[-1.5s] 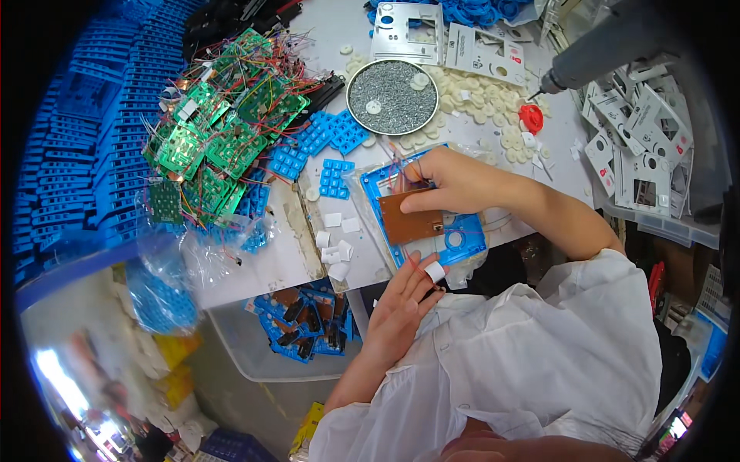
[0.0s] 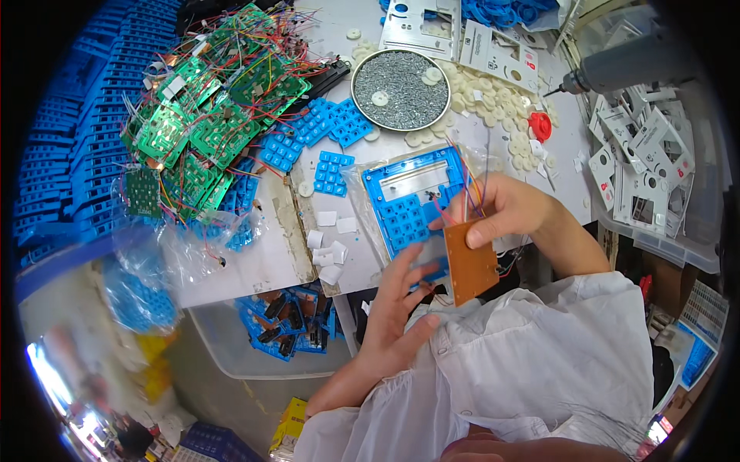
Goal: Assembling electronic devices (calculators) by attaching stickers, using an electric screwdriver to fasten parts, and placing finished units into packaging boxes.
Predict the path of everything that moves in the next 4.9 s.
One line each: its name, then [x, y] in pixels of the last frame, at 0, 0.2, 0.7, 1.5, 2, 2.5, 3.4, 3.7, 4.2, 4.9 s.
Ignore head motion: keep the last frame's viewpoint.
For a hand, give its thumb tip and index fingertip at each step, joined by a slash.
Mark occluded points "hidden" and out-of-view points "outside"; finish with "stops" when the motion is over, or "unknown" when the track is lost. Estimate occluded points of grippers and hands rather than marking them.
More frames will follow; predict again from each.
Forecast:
brown circuit board with wires: [472, 261] [476, 268] [480, 267] [426, 231] [411, 223] [409, 224] [406, 216] stops
gray electric screwdriver: [630, 65] [630, 65] [630, 65] [630, 65] [630, 65] [630, 65] [630, 65] [630, 65] [592, 33] [624, 58]
left hand: [434, 320]/[412, 247] [428, 311]/[398, 239] [427, 304]/[402, 236] [424, 324]/[408, 259] [426, 333]/[416, 270] [403, 304]/[404, 268] [423, 284]/[409, 247] [418, 280]/[413, 252] [410, 93]/[400, 94] [428, 135]/[426, 131]
right hand: [466, 247]/[458, 237] [474, 256]/[465, 246] [481, 256]/[469, 244] [420, 223]/[423, 213] [407, 216]/[412, 202] [404, 217]/[403, 199] [453, 256]/[437, 230] [610, 128]/[678, 107] [543, 55]/outside [550, 70]/[535, 13]

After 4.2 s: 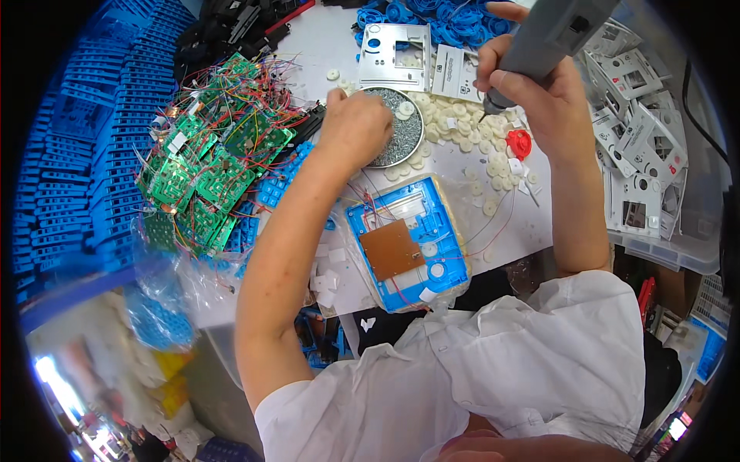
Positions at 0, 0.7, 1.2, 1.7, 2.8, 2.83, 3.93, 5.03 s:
gray electric screwdriver: [543, 43] [571, 68] [588, 274] [563, 253] [483, 266] [498, 257] [484, 221] [431, 253]
left hand: [388, 127]/[380, 128] [395, 174]/[393, 170] [393, 271]/[390, 269] [395, 271]/[388, 268] [393, 275]/[391, 275] [395, 275]/[393, 273] [394, 264]/[390, 262] [400, 286]/[387, 272]
right hand: [491, 81]/[495, 14] [479, 106]/[468, 44] [489, 342]/[475, 254] [448, 307]/[439, 254] [399, 302]/[405, 284] [407, 303]/[408, 282] [402, 275]/[409, 245] [355, 277]/[358, 259]

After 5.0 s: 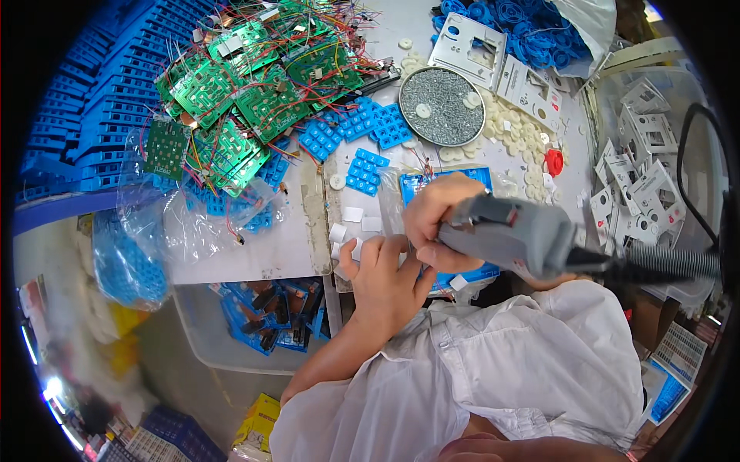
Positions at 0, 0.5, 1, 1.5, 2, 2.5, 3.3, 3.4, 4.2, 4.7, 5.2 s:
gray electric screwdriver: [509, 234] [636, 129] [652, 146] stops
left hand: [429, 270]/[419, 253] [428, 303]/[433, 286] [451, 289]/[441, 271] [432, 279]/[428, 268] [424, 277]/[424, 265] [426, 274]/[424, 268] [420, 278]/[427, 269] [418, 281]/[426, 272] [423, 276]/[431, 272] [422, 282]/[430, 277] [423, 283]/[428, 276]
right hand: [416, 246]/[429, 228] [585, 149]/[609, 99] [489, 262]/[490, 253] [447, 276]/[448, 266] [443, 273]/[448, 266] [444, 269]/[451, 266] stops

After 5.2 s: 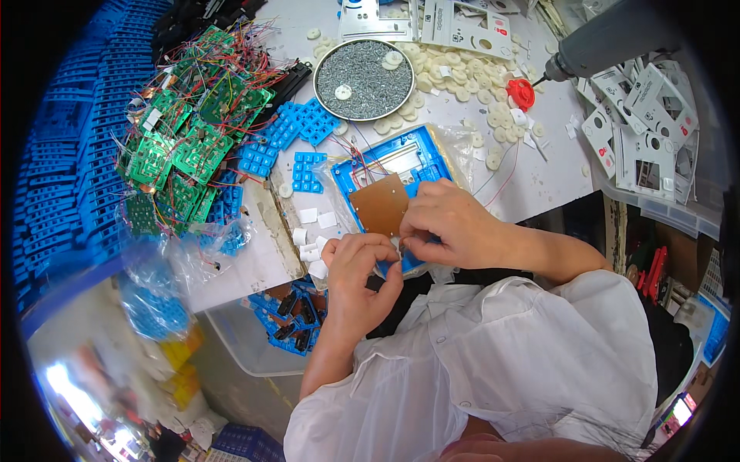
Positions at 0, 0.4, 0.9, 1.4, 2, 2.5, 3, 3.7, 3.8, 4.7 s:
left hand: [392, 267]/[391, 260] [392, 269]/[393, 262] [392, 268]/[391, 262] [404, 256]/[402, 252] [410, 260]/[404, 251] [408, 256]/[403, 250] [401, 259]/[401, 245] [386, 266]/[391, 262] [386, 266]/[391, 263] [394, 260]/[394, 250]
right hand: [411, 246]/[416, 239] [412, 243]/[413, 239] [412, 244]/[413, 239] [422, 261]/[419, 246] [425, 251]/[422, 240] [424, 250]/[423, 242] [427, 249]/[419, 241] [424, 269]/[414, 253] [423, 269]/[412, 251] [412, 260]/[408, 245]

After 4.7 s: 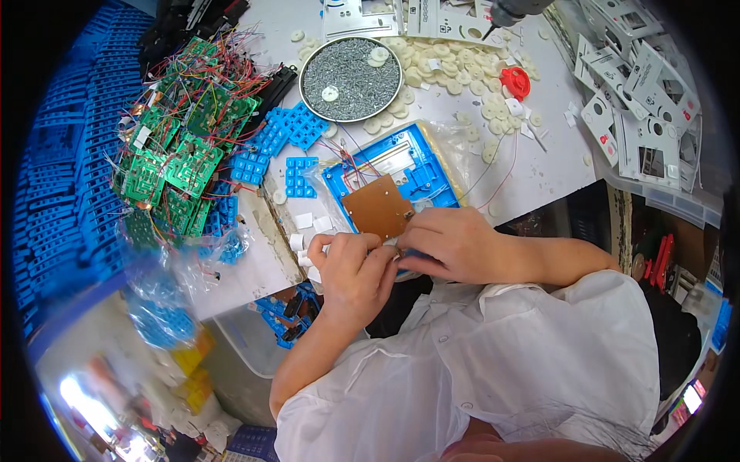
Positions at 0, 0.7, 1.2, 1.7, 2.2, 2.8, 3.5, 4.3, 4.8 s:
small white sticker paper: hidden hidden hidden hidden hidden [404, 290] [362, 259] [372, 270] [378, 276]
left hand: [393, 261]/[391, 252] [384, 260]/[394, 244] [379, 266]/[386, 262] [376, 258]/[377, 255] [379, 257]/[376, 253] [394, 297]/[391, 292] [344, 263]/[354, 252] [359, 276]/[359, 271] [365, 282]/[366, 276]
right hand: [410, 261]/[405, 246] [423, 257]/[419, 249] [424, 266]/[408, 249] [418, 278]/[411, 253] [422, 276]/[407, 248] [424, 269]/[397, 245] [419, 271]/[391, 245] [429, 269]/[387, 243] [435, 272]/[400, 246]

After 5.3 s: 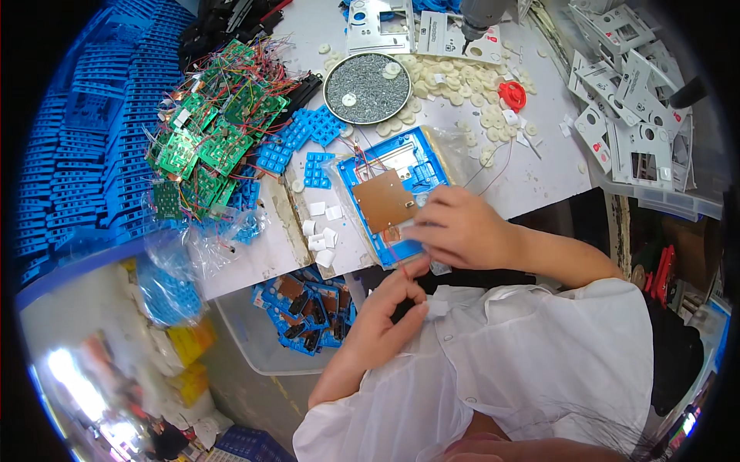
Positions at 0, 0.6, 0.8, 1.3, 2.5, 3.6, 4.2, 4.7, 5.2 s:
small white sticker paper: [436, 307] [445, 284] [442, 263] hidden hidden hidden hidden hidden hidden
left hand: [424, 308]/[422, 303] [428, 286]/[432, 285] [437, 298]/[439, 290] [437, 252]/[443, 233] [425, 257]/[450, 234] [378, 199]/[378, 184] [377, 196]/[375, 168] [382, 210]/[393, 184] [391, 205]/[383, 193]
right hand: [429, 251]/[409, 233] [438, 273]/[430, 256] [445, 248]/[444, 233] [460, 231]/[457, 220] [464, 227]/[458, 224] [381, 167]/[384, 156] [400, 169]/[402, 162] [417, 210]/[401, 217] [402, 150]/[401, 137]

